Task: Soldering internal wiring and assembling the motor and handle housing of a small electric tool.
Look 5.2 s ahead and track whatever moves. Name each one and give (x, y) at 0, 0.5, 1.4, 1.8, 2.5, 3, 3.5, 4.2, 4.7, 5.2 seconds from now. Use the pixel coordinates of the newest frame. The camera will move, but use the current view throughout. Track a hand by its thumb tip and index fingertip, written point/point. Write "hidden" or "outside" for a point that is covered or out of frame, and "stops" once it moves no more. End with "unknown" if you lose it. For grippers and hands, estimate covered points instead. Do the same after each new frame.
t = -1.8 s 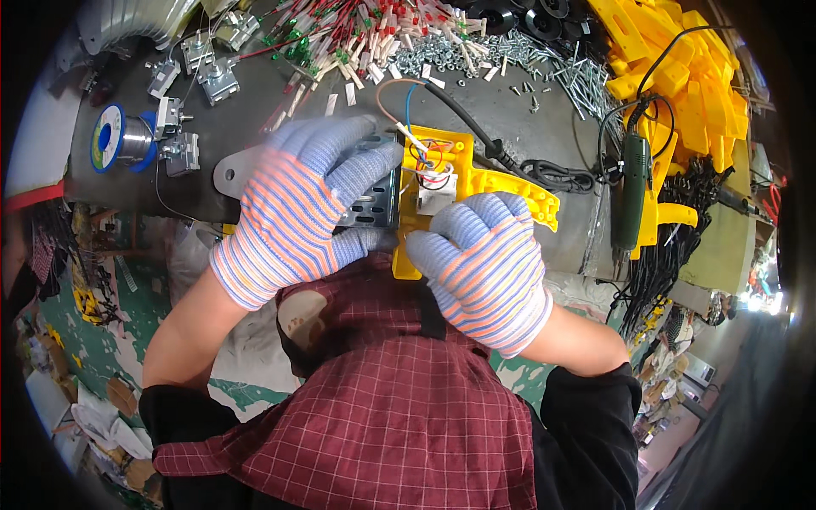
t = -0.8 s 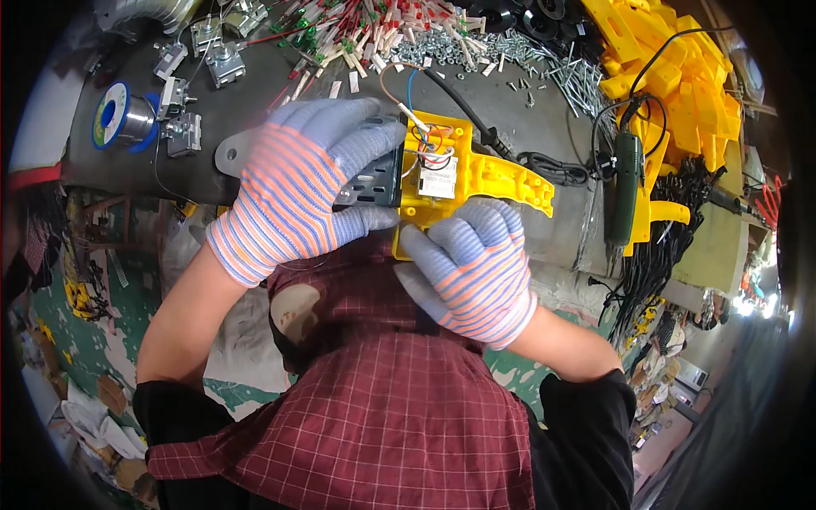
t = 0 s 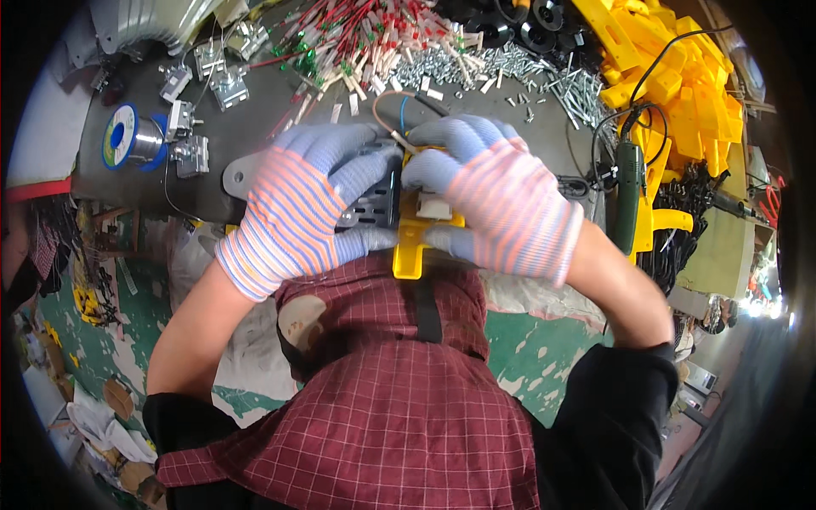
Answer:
yellow tool body with metal blade: (403, 204) (385, 203) (403, 180) (399, 185) (353, 177) (351, 184) (356, 183) (355, 193) (361, 186) (365, 183)
black power cord: (570, 186) (519, 182) (554, 198) (543, 199) (535, 202) (536, 202) (539, 203) (585, 207) stops
left hand: (385, 242)/(387, 154) (361, 252)/(362, 176) (430, 171)/(425, 112) (414, 184)/(428, 170) (423, 251)/(461, 198) (458, 245)/(471, 199) (471, 234)/(478, 192) (479, 250)/(479, 215) (489, 238)/(487, 209) (510, 229)/(503, 188)
right hand: (444, 215)/(427, 163) (531, 194)/(513, 168) (540, 209)/(541, 188) (533, 210)/(528, 194) (530, 218)/(519, 200) (529, 220)/(518, 199) (531, 217)/(520, 197) (447, 194)/(447, 159) (440, 181)/(466, 139) (430, 176)/(420, 129)

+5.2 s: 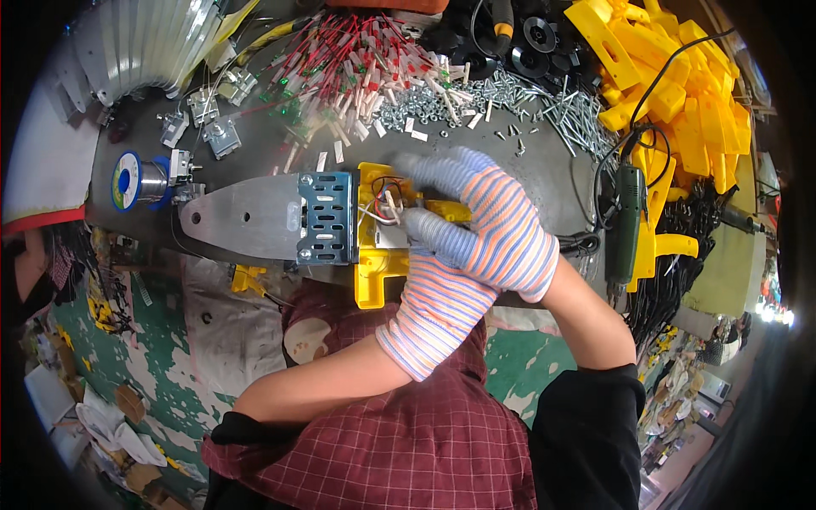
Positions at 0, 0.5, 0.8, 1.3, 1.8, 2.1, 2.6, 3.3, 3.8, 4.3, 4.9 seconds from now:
yellow tool body with metal blade: (361, 219) (343, 222) (339, 223) (346, 223) (349, 227) (349, 227) (354, 229) (353, 216) (331, 203) (331, 194) (324, 213)
yellow housing cover half: (651, 242) (651, 242) (681, 237) (714, 246) (611, 232) (597, 212) (588, 228) (409, 223) (393, 207) (390, 193) (399, 206)
left hand: (503, 263)/(496, 222) (448, 256)/(445, 234) (454, 266)/(464, 226) (465, 263)/(481, 224) (468, 267)/(485, 236) (470, 266)/(484, 234) (479, 272)/(489, 236) (393, 373)/(401, 364) (358, 266)/(382, 252) (364, 265)/(395, 266) (427, 304)/(463, 258)
right hand: (412, 222)/(405, 172) (391, 246)/(380, 201) (638, 221)/(637, 199) (704, 268)/(715, 253) (567, 201)/(545, 199) (538, 181)/(528, 192) (522, 191)/(527, 181) (446, 244)/(449, 198) (451, 200)/(447, 193) (473, 207)/(461, 173) (464, 194)/(461, 187)

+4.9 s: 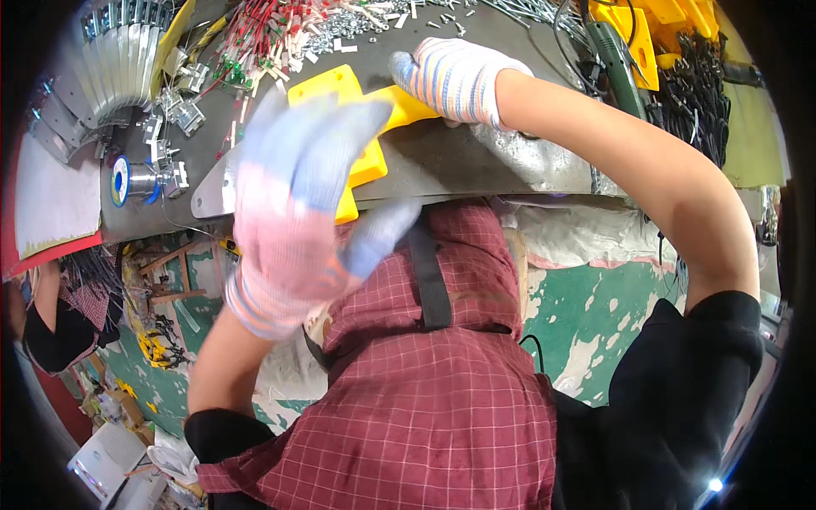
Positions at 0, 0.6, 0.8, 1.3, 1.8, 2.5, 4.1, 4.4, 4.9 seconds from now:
yellow tool body with metal blade: (287, 153) (323, 123) (334, 112) (351, 132) (336, 138) (339, 135) (271, 145) (271, 145) (280, 148)
yellow housing cover half: (357, 125) (418, 119) (412, 125) (384, 125) (371, 124) (371, 119) (305, 114) (309, 111) (335, 122)
black power cord: hidden (579, 102) (580, 103) (575, 104) (578, 105) (584, 99) (561, 124) stops
left hand: (387, 193)/(382, 109) (429, 144)/(424, 89) (422, 154)/(423, 97) (402, 157)/(389, 102) (387, 150)/(374, 95) (384, 143)/(379, 89) (428, 132)/(411, 99) (422, 136)/(402, 105) (421, 147)/(418, 102)
right hand: (418, 92)/(416, 90) (490, 134)/(491, 112) (492, 140)/(491, 123) (477, 141)/(480, 130) (474, 133)/(474, 120) (478, 122)/(468, 117) (394, 65)/(399, 12) (396, 27)/outside (483, 95)/(484, 99)

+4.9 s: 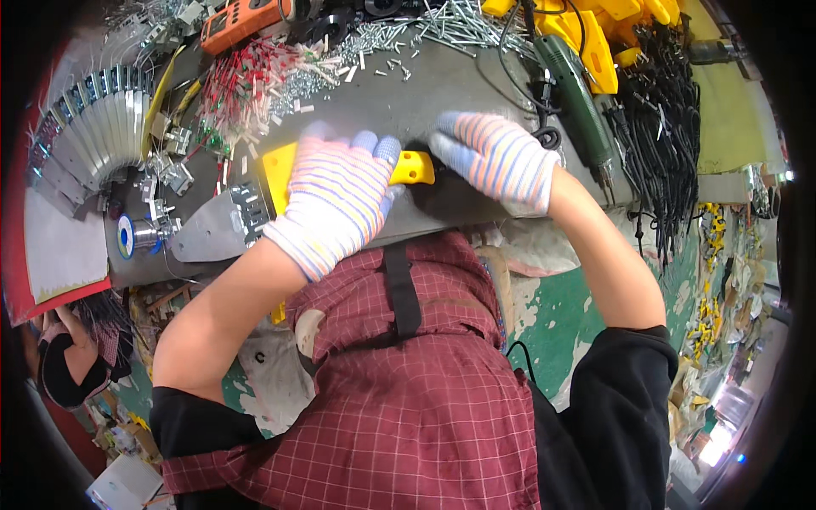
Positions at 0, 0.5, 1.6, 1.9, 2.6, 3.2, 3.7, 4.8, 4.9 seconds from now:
yellow tool body with metal blade: (261, 204) (267, 182) (333, 182) (339, 181) (264, 195) (266, 212) (255, 205) stops
yellow housing cover half: (306, 176) (358, 182) (346, 185) (348, 182) (303, 182) (311, 190) (331, 196) (311, 193) (311, 193)
black power cord: (535, 138) (532, 129) (535, 134) (533, 134) (479, 141) stops
left hand: (384, 190)/(377, 149) (385, 202)/(388, 146) (374, 214)/(373, 155) (374, 214)/(373, 154) (377, 199)/(369, 159) (387, 196)/(372, 153) (384, 161)/(369, 125) (239, 190)/(237, 176) (240, 193)/(237, 177)
right hand: (433, 137)/(439, 136) (439, 179)/(444, 161) (442, 187)/(437, 172) (440, 185)/(439, 173) (428, 118)/(424, 92) (388, 124)/(407, 133) (415, 101)/(424, 95) (470, 106)/(466, 91) (474, 104)/(469, 94)

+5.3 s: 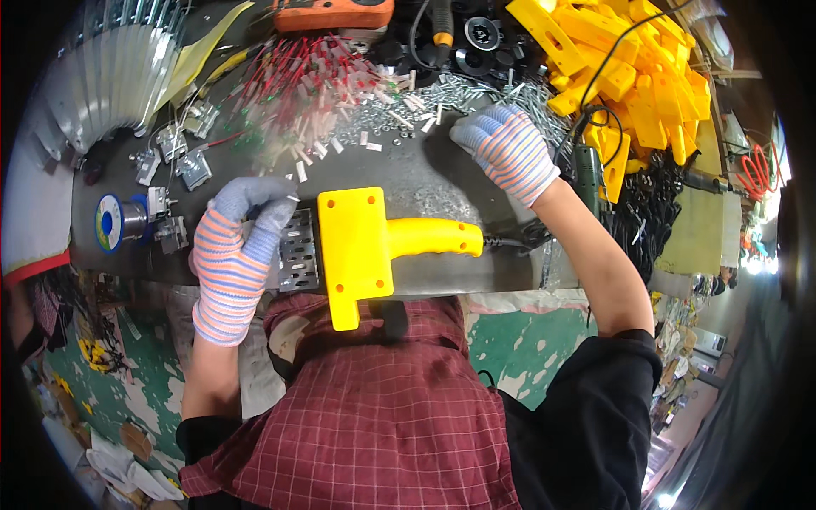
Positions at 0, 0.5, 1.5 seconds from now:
small silver screw: (293, 199) (340, 200) (334, 197)
small silver screw: (454, 131) (387, 184) hidden
left hand: (283, 204)/(282, 192) (325, 209)/(324, 191) (321, 201)/(328, 187)
right hand: (475, 141)/(463, 132) (398, 181)/(395, 174) (376, 299)/(365, 277)

